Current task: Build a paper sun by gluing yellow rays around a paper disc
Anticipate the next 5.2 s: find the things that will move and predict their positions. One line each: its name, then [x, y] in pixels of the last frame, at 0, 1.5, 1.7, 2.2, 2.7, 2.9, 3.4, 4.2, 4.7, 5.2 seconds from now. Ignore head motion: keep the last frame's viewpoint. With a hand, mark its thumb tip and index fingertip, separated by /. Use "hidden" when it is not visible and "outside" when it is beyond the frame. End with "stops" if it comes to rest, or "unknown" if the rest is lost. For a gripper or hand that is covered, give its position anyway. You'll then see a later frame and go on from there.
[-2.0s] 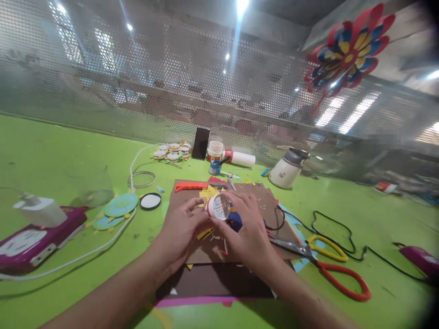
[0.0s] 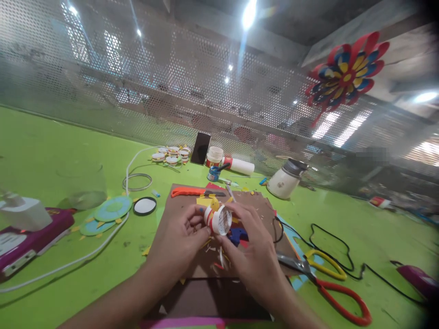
white paper disc with red stripe and yellow rays: [219, 219] [221, 220] [221, 220] [218, 226] [215, 229] [215, 229] [215, 229] [216, 223] [216, 234] [219, 245]
left hand: [220, 228]/[216, 217] [220, 231]/[219, 215] [219, 227]/[220, 219] [215, 215]/[220, 215] [215, 216]/[224, 220] [215, 216]/[224, 220] [216, 217]/[225, 222] [221, 223]/[226, 211] [205, 230]/[216, 214] [208, 235]/[220, 227]
right hand: [224, 234]/[223, 208] [221, 233]/[223, 210] [219, 234]/[224, 210] [214, 236]/[218, 215] [214, 235]/[216, 214] [215, 235]/[217, 216] [214, 237]/[216, 218] [213, 235]/[220, 215] [233, 233]/[231, 222] [233, 258]/[234, 239]

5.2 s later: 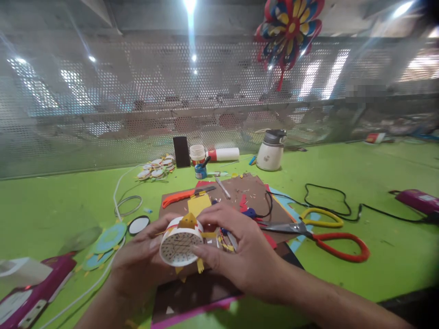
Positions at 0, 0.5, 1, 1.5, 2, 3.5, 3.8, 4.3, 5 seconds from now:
white paper disc with red stripe and yellow rays: [182, 243] [188, 235] [194, 240] [200, 223] [196, 223] [200, 223] [201, 223] [203, 222] [205, 222]
left hand: [169, 238]/[187, 226] [176, 227]/[190, 214] [192, 225]/[204, 227] [189, 228]/[197, 215] [195, 228]/[199, 214] [197, 230]/[196, 217] stops
right hand: [195, 250]/[195, 233] [203, 232]/[200, 210] [202, 232]/[196, 221] [206, 216]/[206, 206] [204, 218]/[205, 210] [198, 229]/[198, 208] [198, 228]/[198, 208] [199, 228]/[199, 208] [202, 228]/[200, 207]

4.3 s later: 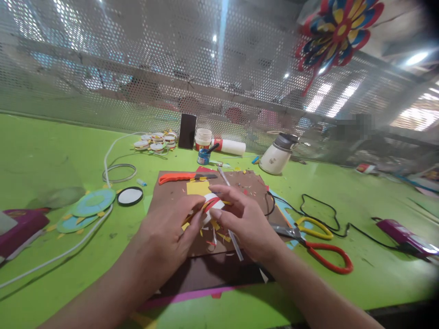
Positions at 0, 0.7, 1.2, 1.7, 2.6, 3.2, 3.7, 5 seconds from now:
left hand: [202, 216]/[209, 203] [204, 216]/[209, 202] [202, 217]/[210, 202] [203, 218]/[211, 201] [202, 216]/[209, 197] [204, 212]/[205, 195] [204, 216]/[207, 194] [208, 206]/[205, 196]
right hand: [208, 212]/[208, 191] [210, 213]/[208, 191] [209, 211]/[209, 192] [211, 212]/[210, 191] [209, 210]/[210, 192] [209, 206]/[207, 199] [208, 206]/[209, 200] [215, 204]/[211, 187]

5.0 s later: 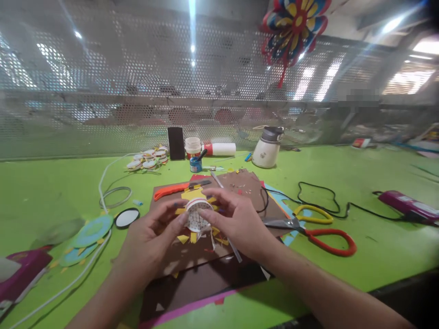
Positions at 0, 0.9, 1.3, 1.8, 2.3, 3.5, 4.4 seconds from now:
white paper disc with red stripe and yellow rays: [198, 215] [202, 213] [211, 223] [212, 225] [214, 225] [204, 214] [209, 240]
left hand: [194, 215]/[192, 206] [197, 219]/[196, 209] [205, 227]/[200, 217] [204, 230]/[200, 219] [210, 232]/[205, 222] [200, 224]/[194, 213] [208, 231]/[209, 230]
right hand: [199, 212]/[197, 196] [207, 206]/[206, 189] [209, 196]/[209, 199] [215, 190]/[213, 197] [211, 207]/[206, 193] [211, 209]/[208, 206] [209, 212]/[212, 213]

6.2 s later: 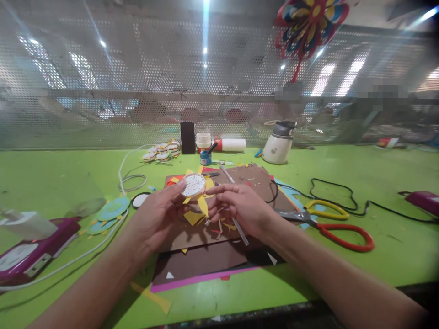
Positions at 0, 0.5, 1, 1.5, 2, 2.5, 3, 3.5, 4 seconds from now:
white paper disc with red stripe and yellow rays: [194, 186] [192, 185] [193, 186] [200, 188] [202, 189] [201, 190] [202, 191] [201, 187] [207, 192]
left hand: [190, 184]/[196, 181] [187, 182]/[191, 178] [190, 183]/[195, 183] [196, 185]/[196, 189] [197, 186]/[197, 190] [197, 187]/[199, 188] [195, 188]/[197, 188] [202, 201]/[198, 188] [205, 204]/[198, 182]
right hand: [211, 199]/[206, 196] [206, 205]/[209, 213] [217, 194]/[220, 203] [202, 201]/[206, 204] [196, 204]/[199, 214] [202, 197]/[208, 208] [199, 201]/[216, 214] [204, 203]/[203, 202] [217, 198]/[209, 183]

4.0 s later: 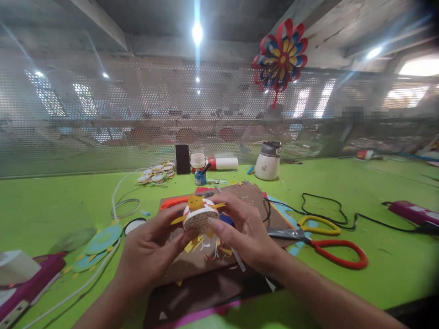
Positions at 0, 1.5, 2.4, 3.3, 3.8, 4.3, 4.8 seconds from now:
white paper disc with red stripe and yellow rays: [200, 218] [198, 215] [195, 232] [197, 233] [195, 235] [205, 246] [209, 254]
left hand: [199, 230]/[192, 209] [194, 225]/[196, 213] [184, 234]/[199, 208] [187, 247]/[199, 213] [183, 236]/[197, 211] [193, 237]/[207, 224] [199, 243]/[214, 232]
right hand: [209, 223]/[202, 208] [218, 210]/[215, 214] [214, 222]/[210, 227] [215, 224]/[210, 231] [214, 226]/[211, 231] [211, 220]/[209, 222] [206, 232]/[210, 238]

